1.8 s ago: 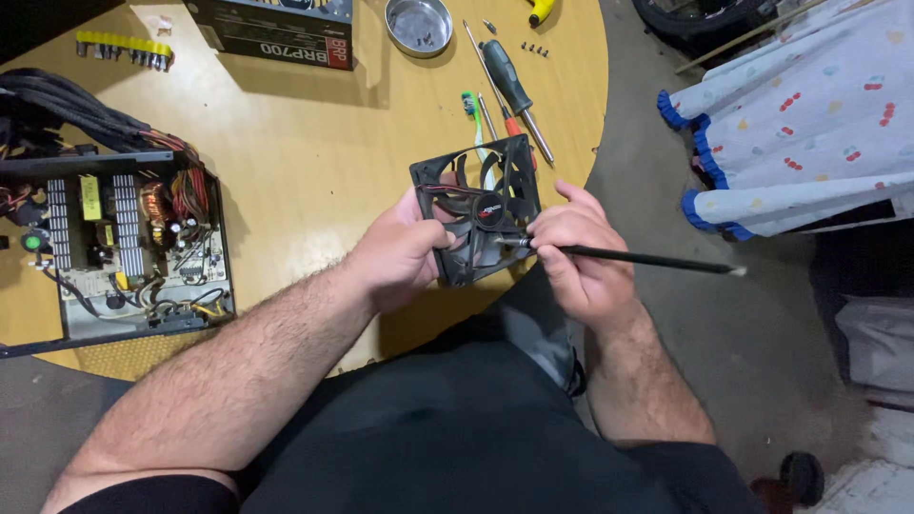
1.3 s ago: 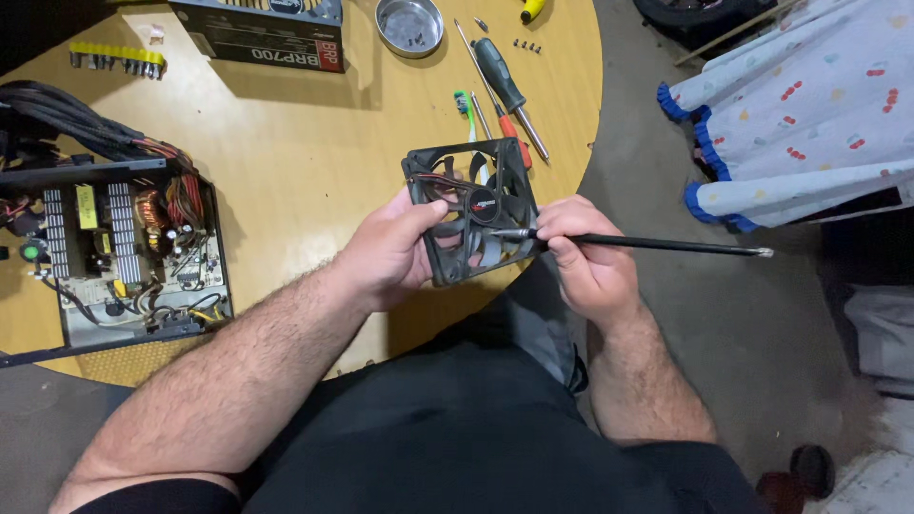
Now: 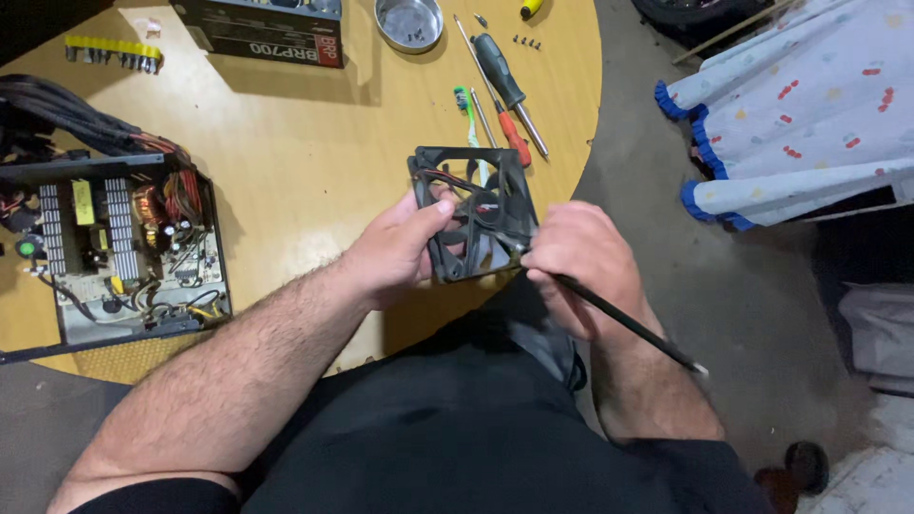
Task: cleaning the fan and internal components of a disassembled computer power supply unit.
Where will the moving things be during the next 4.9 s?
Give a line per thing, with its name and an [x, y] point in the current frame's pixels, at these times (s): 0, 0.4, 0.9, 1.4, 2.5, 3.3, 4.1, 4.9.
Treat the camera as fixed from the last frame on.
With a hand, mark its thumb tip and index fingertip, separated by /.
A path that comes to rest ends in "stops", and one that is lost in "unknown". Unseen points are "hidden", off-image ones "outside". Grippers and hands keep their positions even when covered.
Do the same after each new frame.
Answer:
black computer fan: [473, 211] [479, 215] [476, 212] [472, 213] [471, 211] [474, 208] [499, 224] [476, 217]
long black paintbrush: [603, 307] [649, 246] [637, 261] [635, 286] [603, 291] [643, 240] [629, 301] [533, 281]
left hand: [455, 208]/[458, 201] [456, 219]/[454, 207] [450, 216]/[446, 207] [457, 201]/[453, 199] [447, 213]/[441, 207] [447, 212]/[440, 204] [443, 226]/[468, 201] [456, 225]/[466, 199]
right hand: [529, 275]/[521, 267] [568, 247]/[549, 250] [553, 256]/[539, 254] [541, 280]/[526, 274] [519, 276]/[511, 275] [561, 265]/[546, 268] [563, 319]/[621, 287] [497, 277]/[497, 270]

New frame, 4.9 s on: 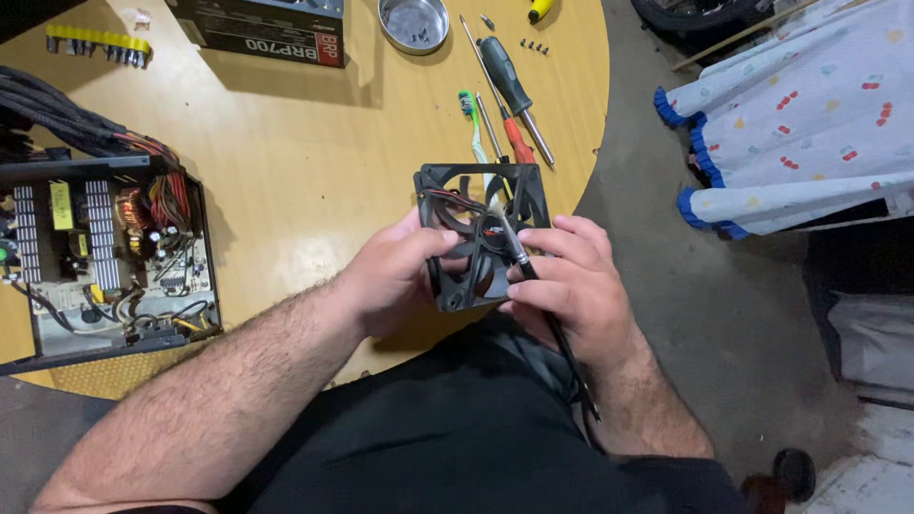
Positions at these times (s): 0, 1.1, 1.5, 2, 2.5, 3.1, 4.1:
long black paintbrush: [543, 304] [644, 353] [600, 351] [594, 342] [645, 337] [620, 326] [615, 333]
left hand: [461, 242]/[472, 214] [462, 220]/[471, 218] [463, 224]/[474, 218] [464, 211]/[475, 210] [456, 215]/[469, 207] [457, 228]/[468, 212] [448, 223]/[465, 206]
right hand: [504, 299]/[505, 292] [552, 327]/[534, 310] [522, 321]/[506, 298] [524, 313]/[510, 293] [556, 304]/[539, 305] [539, 297]/[520, 293] [534, 310]/[525, 308]

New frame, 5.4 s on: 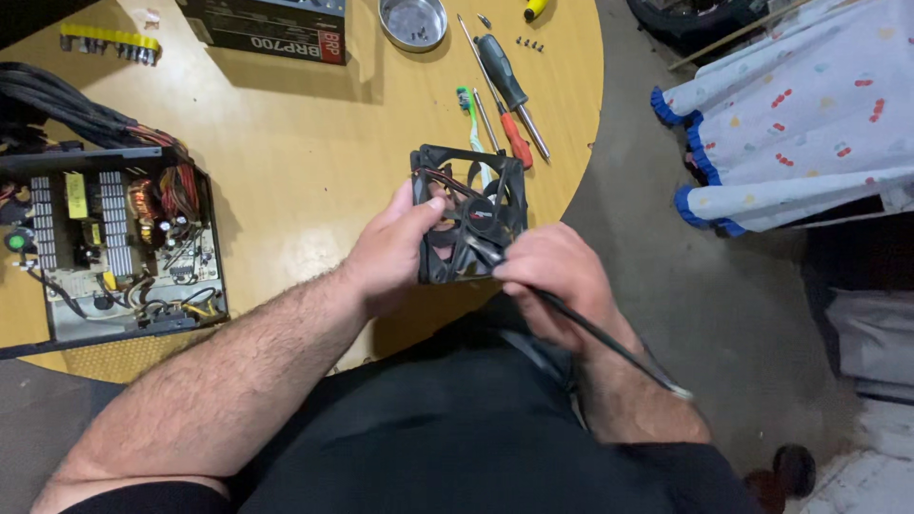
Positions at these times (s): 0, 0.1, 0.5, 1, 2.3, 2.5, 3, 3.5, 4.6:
long black paintbrush: [578, 320] [615, 295] [584, 311] [587, 305] [575, 305] [585, 307] [594, 314] [599, 311] [554, 296]
left hand: [442, 200]/[444, 194] [448, 205]/[449, 197] [446, 206]/[445, 201] [443, 204]/[440, 200] [449, 202]/[454, 174] [443, 203]/[448, 172] [448, 204]/[454, 178] [439, 206]/[444, 171] [446, 203]/[453, 185]
right hand: [505, 292]/[495, 278] [524, 282]/[511, 286] [514, 278]/[501, 275] [511, 272]/[498, 269] [503, 274]/[495, 273] [509, 272]/[497, 269] [516, 277]/[506, 279] [521, 276]/[510, 273] [508, 280]/[511, 270]

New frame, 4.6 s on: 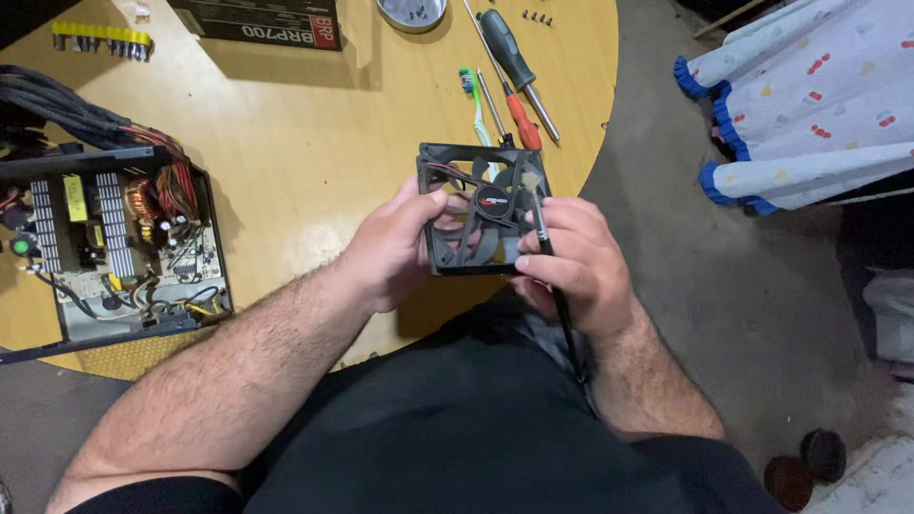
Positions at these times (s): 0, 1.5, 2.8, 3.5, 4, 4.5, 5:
long black paintbrush: [558, 293] [640, 265] [646, 287] [575, 309] [576, 302] [573, 306] [646, 328]
left hand: [446, 195]/[454, 176] [450, 202]/[457, 171] [442, 198]/[452, 166] [440, 194]/[445, 163] [445, 198]/[453, 169] [444, 200]/[452, 164] [445, 188]/[454, 153]
right hand: [510, 276]/[513, 266] [544, 259]/[526, 269] [534, 280]/[520, 286] [504, 274]/[495, 265] [499, 272]/[492, 278] [496, 272]/[489, 275] [568, 310]/[537, 281]

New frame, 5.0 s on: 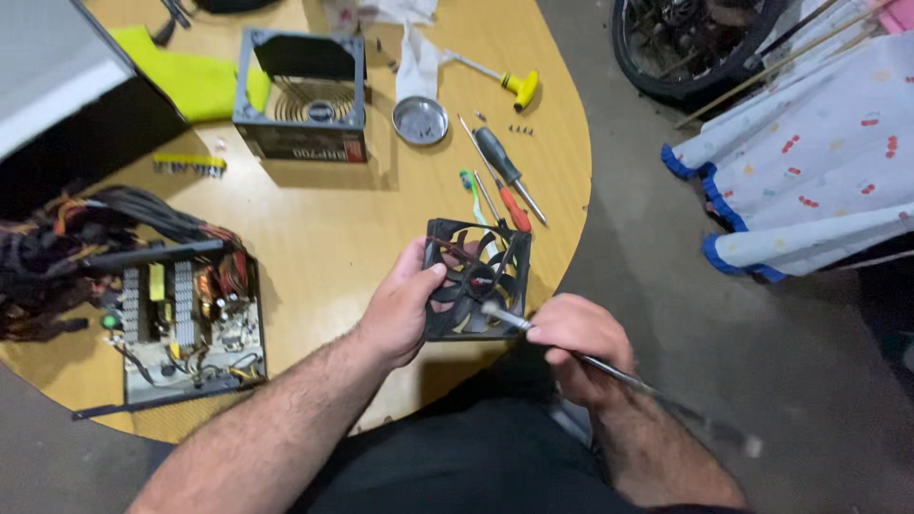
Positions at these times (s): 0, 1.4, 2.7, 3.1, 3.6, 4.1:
black computer fan: [477, 280] [419, 308] [422, 323] [418, 322] [411, 324] [408, 324]
long black paintbrush: [614, 373] [500, 337] [511, 301] [500, 277] [435, 272] [433, 254]
left hand: [447, 265]/[453, 238] [408, 352]/[361, 290] [413, 404]/[367, 278] [412, 399]/[360, 277] [409, 403]/[350, 273] [409, 403]/[348, 273]
right hand: [547, 360]/[522, 337] [466, 349]/[466, 312] [441, 291]/[448, 292] [429, 313]/[435, 312] [394, 310]/[402, 303] [374, 296]/[390, 296]

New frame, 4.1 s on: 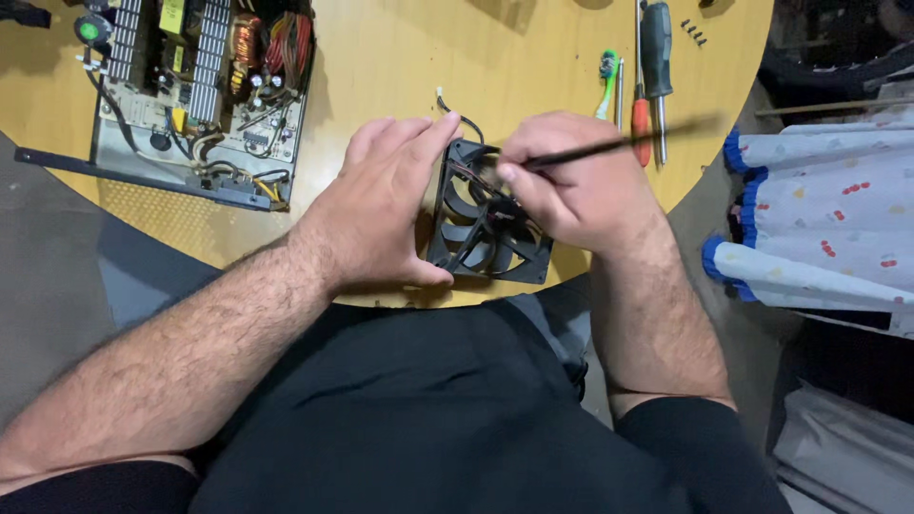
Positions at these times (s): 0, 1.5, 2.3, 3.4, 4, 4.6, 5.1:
black computer fan: [493, 213] [560, 254] [623, 326] [624, 382] [509, 225] [489, 222] [487, 224]
long black paintbrush: [597, 148] [710, 361] [754, 386] [788, 434] [621, 294] [724, 240] [665, 203]
left hand: [451, 295]/[451, 117] [494, 344]/[487, 149] [543, 434]/[601, 251] [474, 361]/[504, 288] [450, 305]/[471, 179] [429, 301]/[456, 153] [434, 293]/[456, 157]
right hand: [498, 166]/[502, 174] [678, 379]/[686, 326] [721, 391]/[734, 330] [742, 478]/[793, 423] [565, 303]/[597, 237] [629, 211]/[606, 198] [581, 165]/[573, 176]

